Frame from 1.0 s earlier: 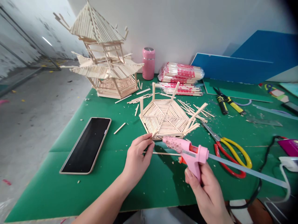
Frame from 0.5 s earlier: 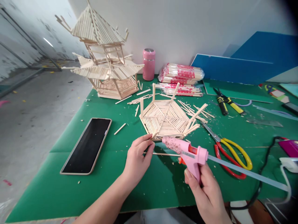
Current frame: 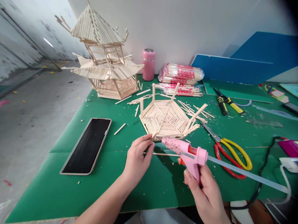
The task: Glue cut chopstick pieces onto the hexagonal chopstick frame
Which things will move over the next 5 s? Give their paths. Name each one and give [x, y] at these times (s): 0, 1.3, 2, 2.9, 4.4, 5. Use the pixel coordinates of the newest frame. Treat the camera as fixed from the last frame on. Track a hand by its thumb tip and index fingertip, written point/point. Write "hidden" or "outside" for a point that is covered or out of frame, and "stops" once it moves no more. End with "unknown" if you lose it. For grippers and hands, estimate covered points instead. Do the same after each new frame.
pink hot glue gun: [188, 154] [189, 154] [187, 154] [187, 154] [189, 153] [195, 155]
left hand: [152, 145]/[155, 145] [153, 145]/[155, 145] [146, 145]/[149, 145] [150, 146]/[151, 147] [150, 146]/[152, 148] [150, 149]/[152, 152]
right hand: [188, 174]/[187, 159] [189, 173]/[187, 158] [187, 174]/[185, 160] [187, 174]/[187, 158] [189, 174]/[187, 159] [194, 174]/[192, 166]

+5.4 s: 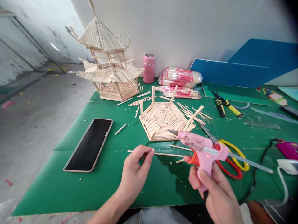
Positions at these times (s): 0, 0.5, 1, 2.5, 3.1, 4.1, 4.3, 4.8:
pink hot glue gun: [203, 149] [201, 164] [200, 167] [201, 164] [248, 148] stops
tiny cut chopstick piece: [153, 150] [156, 154] [156, 155] [156, 154] [156, 152] [155, 141] [154, 139] [154, 138]
left hand: [152, 152]/[154, 156] [153, 158]/[156, 158] [154, 160]/[157, 159] [154, 158]/[157, 160] [155, 155]/[156, 159] [157, 143]/[157, 148] [155, 141]/[156, 145] [155, 140]/[156, 145]
right hand: [203, 169]/[194, 162] [205, 188]/[196, 174] [203, 190]/[195, 178] [205, 184]/[197, 176] [247, 158]/[245, 154] [169, 142]/[161, 133] [166, 139]/[158, 129] [167, 139]/[160, 126]

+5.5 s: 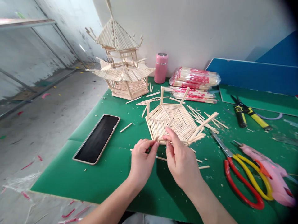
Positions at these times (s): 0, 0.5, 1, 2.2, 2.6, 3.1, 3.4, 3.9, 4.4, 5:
left hand: [158, 144]/[159, 146] [158, 144]/[159, 146] [158, 144]/[159, 146] [158, 143]/[159, 147] [158, 144]/[159, 147] [158, 144]/[159, 147] [158, 143]/[159, 147] [158, 143]/[158, 146] [150, 143]/[153, 143] [152, 142]/[156, 138]
right hand: [169, 145]/[166, 129] [169, 144]/[166, 128] [169, 145]/[165, 129] [169, 145]/[165, 129] [169, 145]/[165, 129] [169, 145]/[166, 129] [169, 146]/[166, 130] [169, 146]/[165, 129] [164, 148]/[165, 130] [160, 144]/[163, 127]

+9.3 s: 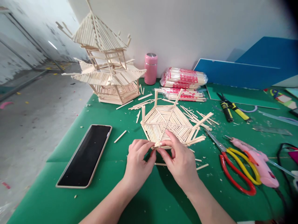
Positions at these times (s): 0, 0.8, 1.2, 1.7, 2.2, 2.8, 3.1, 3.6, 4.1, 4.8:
left hand: [153, 150]/[156, 147] [153, 150]/[157, 147] [153, 149]/[157, 147] [153, 150]/[157, 147] [153, 149]/[157, 146] [153, 149]/[157, 146] [153, 150]/[157, 147] [141, 149]/[146, 149] [156, 167]/[158, 166] [158, 167]/[160, 166]
right hand: [162, 148]/[165, 131] [162, 149]/[165, 130] [161, 149]/[165, 131] [162, 148]/[165, 131] [161, 149]/[165, 131] [161, 148]/[165, 131] [160, 148]/[165, 130] [216, 165]/[210, 161] [223, 162]/[216, 159] [216, 159]/[215, 156]

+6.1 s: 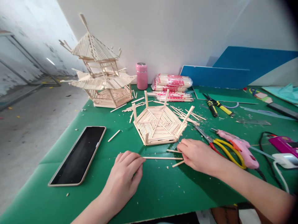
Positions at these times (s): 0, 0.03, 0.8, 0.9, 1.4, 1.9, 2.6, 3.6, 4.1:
cut chopstick length: [177, 152] [177, 151] [174, 169] [168, 171] [167, 157] [165, 153] [165, 144] [164, 140] [165, 140]
left hand: [142, 165]/[147, 164] [141, 165]/[146, 167] [161, 173]/[162, 172] [161, 172]/[162, 182] [155, 162]/[158, 167] [160, 156]/[161, 160] [164, 144]/[165, 146] [164, 139]/[165, 144] [165, 141]/[166, 145]
right hand: [185, 152]/[183, 155] [185, 152]/[183, 155] [177, 173]/[168, 173] [175, 173]/[166, 171] [177, 157]/[173, 154] [181, 153]/[179, 156] [193, 145]/[190, 139] [190, 144]/[188, 139] [182, 150]/[175, 143]

